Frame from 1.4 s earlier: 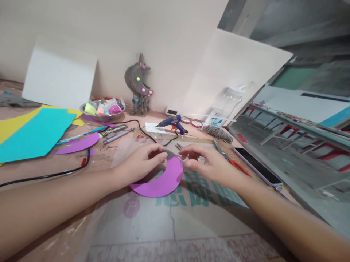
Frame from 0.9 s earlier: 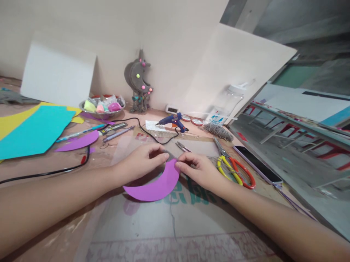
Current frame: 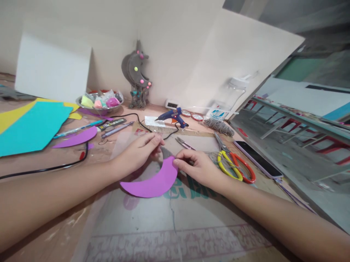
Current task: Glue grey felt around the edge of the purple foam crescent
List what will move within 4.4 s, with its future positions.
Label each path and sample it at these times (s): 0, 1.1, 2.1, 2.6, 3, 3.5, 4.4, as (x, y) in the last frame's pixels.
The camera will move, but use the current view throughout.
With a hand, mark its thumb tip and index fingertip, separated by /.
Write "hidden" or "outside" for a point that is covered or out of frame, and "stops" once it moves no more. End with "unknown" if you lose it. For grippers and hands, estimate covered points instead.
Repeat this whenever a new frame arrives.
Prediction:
left hand: (162, 137)/(164, 146) (163, 137)/(160, 145) (170, 150)/(165, 157) (169, 153)/(162, 161) (170, 157)/(164, 164) (172, 157)/(165, 164) (170, 150)/(166, 153)
right hand: (173, 161)/(176, 167) (176, 157)/(178, 162) (176, 157)/(178, 163) (176, 158)/(177, 165) (179, 154)/(179, 162) (181, 152)/(177, 158) (175, 160)/(178, 162)

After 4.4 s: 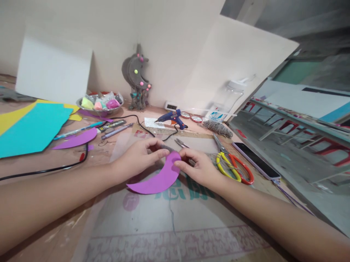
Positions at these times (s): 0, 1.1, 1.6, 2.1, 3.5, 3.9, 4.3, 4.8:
purple foam crescent with grey-wrapped tip: (163, 180) (186, 141) (185, 139) (182, 144) (180, 143) stops
blue hot glue gun: (172, 117) (172, 117) (172, 117) (172, 113) (196, 158) stops
left hand: (169, 152)/(166, 155) (166, 148)/(159, 158) (167, 152)/(157, 158) (164, 145)/(159, 156) (162, 143)/(156, 153) stops
right hand: (174, 162)/(178, 164) (186, 157)/(187, 156) (185, 129)/(186, 126) (171, 122)/(174, 122) (189, 167)/(194, 167) stops

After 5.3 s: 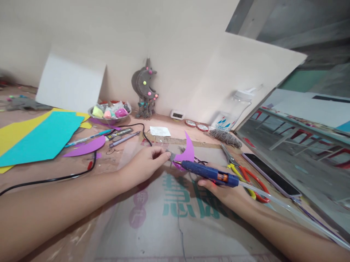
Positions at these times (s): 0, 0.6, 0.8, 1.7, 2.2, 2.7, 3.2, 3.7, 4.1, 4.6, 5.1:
purple foam crescent with grey-wrapped tip: (188, 151) (189, 151) (188, 150) (186, 150) (193, 162) (193, 159) (192, 156) (189, 147) (190, 146) (188, 170) (192, 173)
blue hot glue gun: (208, 172) (209, 170) (209, 169) (210, 167) (247, 136) (183, 117) (176, 123) stops
right hand: (195, 179)/(204, 180) (198, 177)/(200, 177) (198, 175)/(199, 175) (200, 172)/(198, 172) (234, 137)/(224, 144) (181, 122)/(184, 124) (177, 130)/(179, 131) (199, 145)/(193, 153) (170, 192)/(163, 177) (193, 154)/(187, 158) (202, 153)/(202, 158)

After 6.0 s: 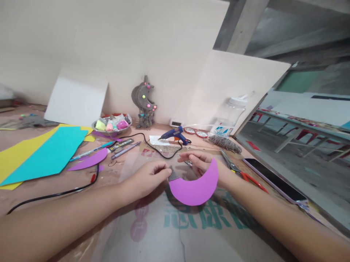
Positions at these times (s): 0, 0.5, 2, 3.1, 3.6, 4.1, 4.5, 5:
purple foam crescent with grey-wrapped tip: (199, 191) (199, 187) (195, 159) (197, 180) (187, 155) (191, 155) (189, 158) (189, 157)
left hand: (172, 170)/(165, 178) (171, 171)/(163, 178) (171, 164)/(169, 171) (172, 170)/(167, 178) (165, 158)/(160, 169) (172, 171)/(172, 175) (174, 173)/(175, 176) (172, 171)/(175, 179)
right hand: (188, 157)/(180, 157) (181, 173)/(180, 173) (182, 166)/(187, 177) (178, 168)/(179, 171) (198, 155)/(189, 162) (180, 167)/(183, 179) (179, 169)/(182, 180) (178, 169)/(182, 180)

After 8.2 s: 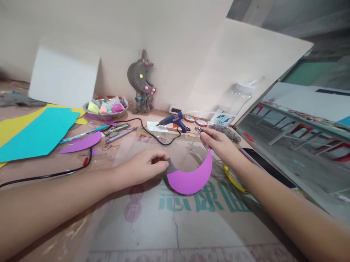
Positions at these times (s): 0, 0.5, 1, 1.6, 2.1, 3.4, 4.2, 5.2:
purple foam crescent with grey-wrapped tip: (192, 180) (191, 185) (191, 185) (196, 187) (195, 188) (195, 189) (192, 187) (194, 184)
small pink thread snips: (200, 131) hidden hidden (203, 131) (181, 160) (177, 161) (176, 166) (183, 155)

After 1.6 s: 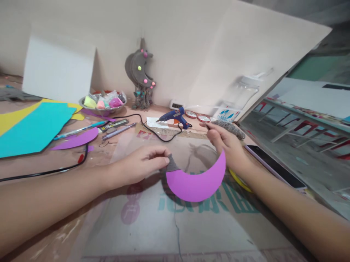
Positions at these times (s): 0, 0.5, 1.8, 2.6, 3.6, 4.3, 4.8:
small pink thread snips: (206, 126) (182, 157) (178, 158) (177, 163) (184, 151) (181, 157) (180, 158)
right hand: (209, 131)/(200, 124) (184, 160)/(175, 147) (182, 162)/(174, 153) (180, 166)/(174, 157) (187, 156)/(179, 148) (184, 162)/(179, 154) (183, 162)/(179, 155)

